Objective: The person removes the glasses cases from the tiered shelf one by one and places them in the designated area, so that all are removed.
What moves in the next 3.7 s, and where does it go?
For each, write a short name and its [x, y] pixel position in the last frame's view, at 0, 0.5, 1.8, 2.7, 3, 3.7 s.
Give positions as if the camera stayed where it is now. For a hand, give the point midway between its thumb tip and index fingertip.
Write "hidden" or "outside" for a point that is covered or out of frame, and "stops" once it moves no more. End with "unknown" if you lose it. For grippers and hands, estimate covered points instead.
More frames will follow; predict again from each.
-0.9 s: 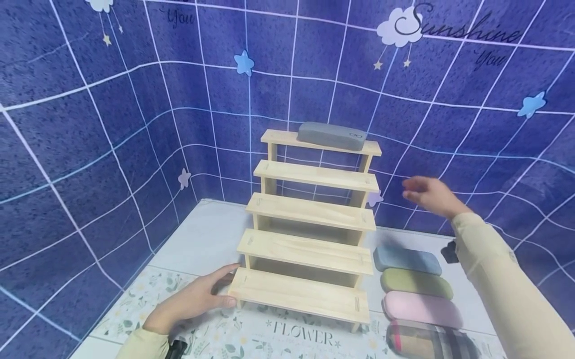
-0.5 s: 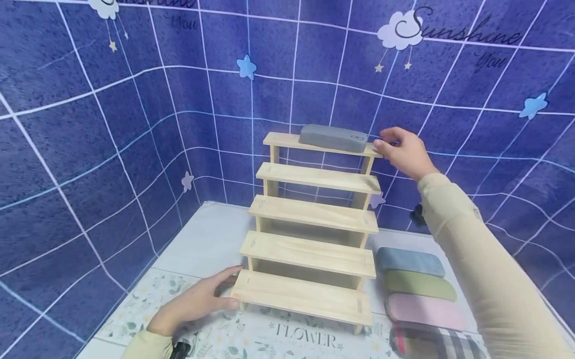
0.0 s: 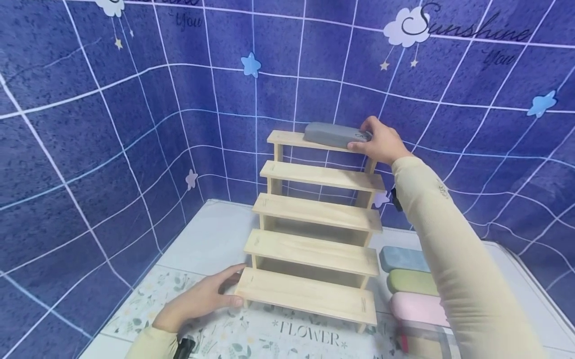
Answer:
gray glasses case: [337, 136] [340, 137] [349, 138] [382, 144] [394, 146] [414, 167]
right hand: [349, 138] [349, 138] [356, 138] [393, 143] [405, 148] [421, 184]

